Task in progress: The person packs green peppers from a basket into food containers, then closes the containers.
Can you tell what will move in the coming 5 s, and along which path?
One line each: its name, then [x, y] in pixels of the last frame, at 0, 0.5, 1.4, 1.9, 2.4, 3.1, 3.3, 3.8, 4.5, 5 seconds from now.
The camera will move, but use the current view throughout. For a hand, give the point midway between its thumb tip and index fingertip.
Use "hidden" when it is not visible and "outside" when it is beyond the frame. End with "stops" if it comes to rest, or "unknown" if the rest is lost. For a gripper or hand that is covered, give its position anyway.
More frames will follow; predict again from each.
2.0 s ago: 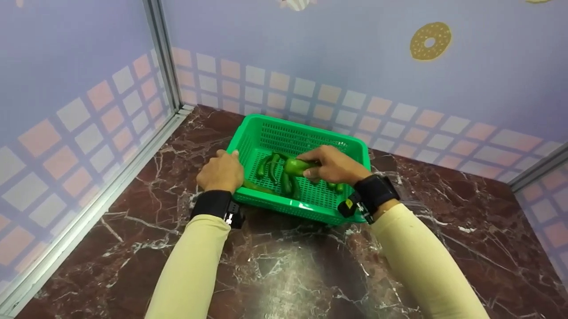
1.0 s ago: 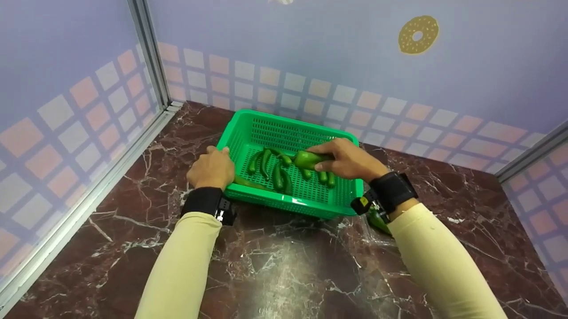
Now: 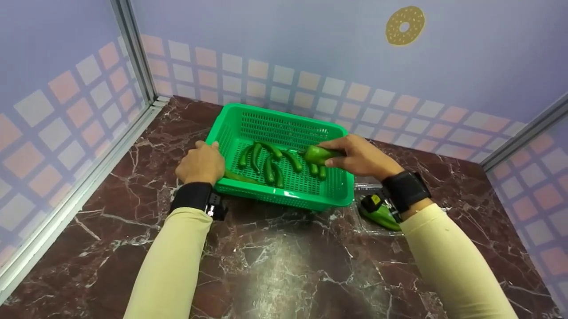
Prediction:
large thick green pepper: [319, 155] [333, 158] [345, 163] [351, 166] [357, 171] [365, 174] [367, 177] [368, 179] [373, 183] [377, 188]
right hand: [316, 153] [329, 157] [342, 162] [348, 166] [355, 169] [361, 174] [363, 176] [365, 179] [369, 185] [374, 191]

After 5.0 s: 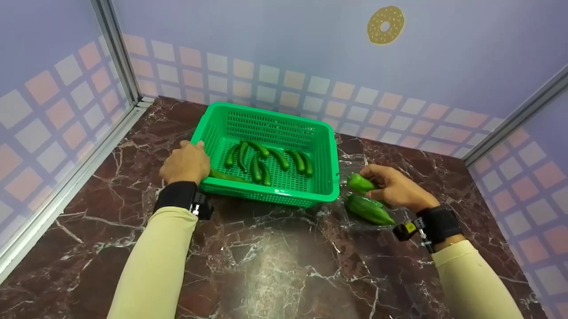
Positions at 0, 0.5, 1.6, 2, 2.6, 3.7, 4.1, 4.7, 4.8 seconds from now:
large thick green pepper: [361, 183] [366, 187] [371, 198] [368, 208] [369, 218] [367, 211] stops
right hand: [358, 187] [359, 189] [359, 197] [358, 204] [373, 211] [381, 194] [364, 172] [286, 128] [282, 133]

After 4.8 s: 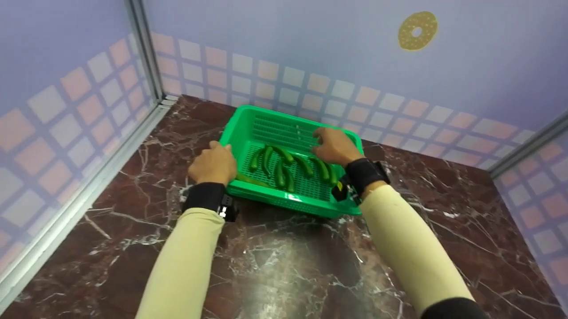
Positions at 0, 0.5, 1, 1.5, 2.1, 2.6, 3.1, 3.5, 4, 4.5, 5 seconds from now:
slim curved green pepper: [304, 165] [304, 165] [300, 160] [300, 160] [300, 160] [302, 158] [305, 153] [311, 146] [319, 143] [345, 145] [377, 158]
right hand: [310, 140] [297, 158] [298, 158] [299, 157] [299, 156] [300, 155] [304, 150] [305, 146] [310, 142] [334, 142] [371, 157]

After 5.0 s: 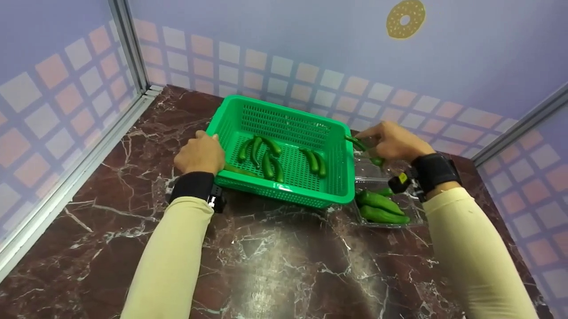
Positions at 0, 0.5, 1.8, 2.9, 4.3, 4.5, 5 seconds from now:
slim curved green pepper: [365, 147] [383, 167] [371, 186] stops
right hand: [359, 146] [377, 166] [373, 185] [380, 182] [355, 141] [332, 131] [308, 159]

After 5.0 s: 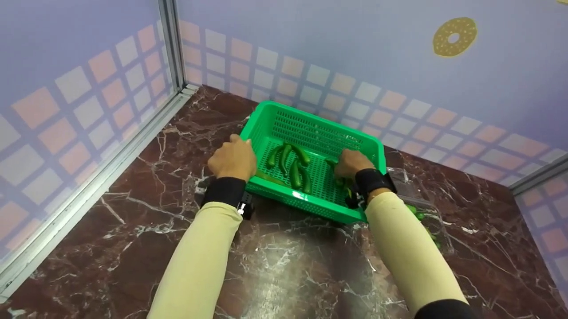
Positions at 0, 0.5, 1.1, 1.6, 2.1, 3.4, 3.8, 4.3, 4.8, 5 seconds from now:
pair of small green peppers: [342, 180] [340, 179] [337, 178] [337, 178] [335, 177] [384, 152] [413, 169] [419, 197] [415, 204] [412, 207]
right hand: [337, 172] [333, 171] [329, 174] [331, 174] [333, 171] [375, 156] [403, 175] [415, 201] [415, 208] [415, 213]

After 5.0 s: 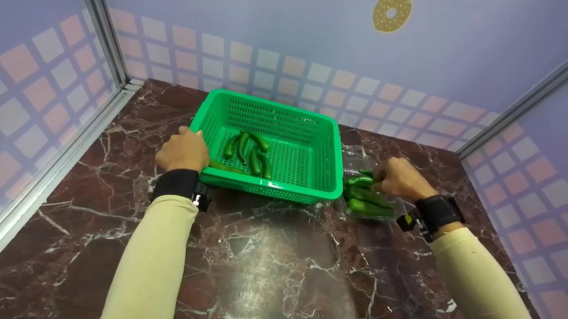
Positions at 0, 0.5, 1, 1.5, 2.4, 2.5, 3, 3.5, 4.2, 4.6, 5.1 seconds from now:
right hand: [371, 185] [362, 186] [358, 182] [357, 178] [363, 181] [362, 181] [357, 167] [299, 122] [261, 149] [267, 144] [266, 140]

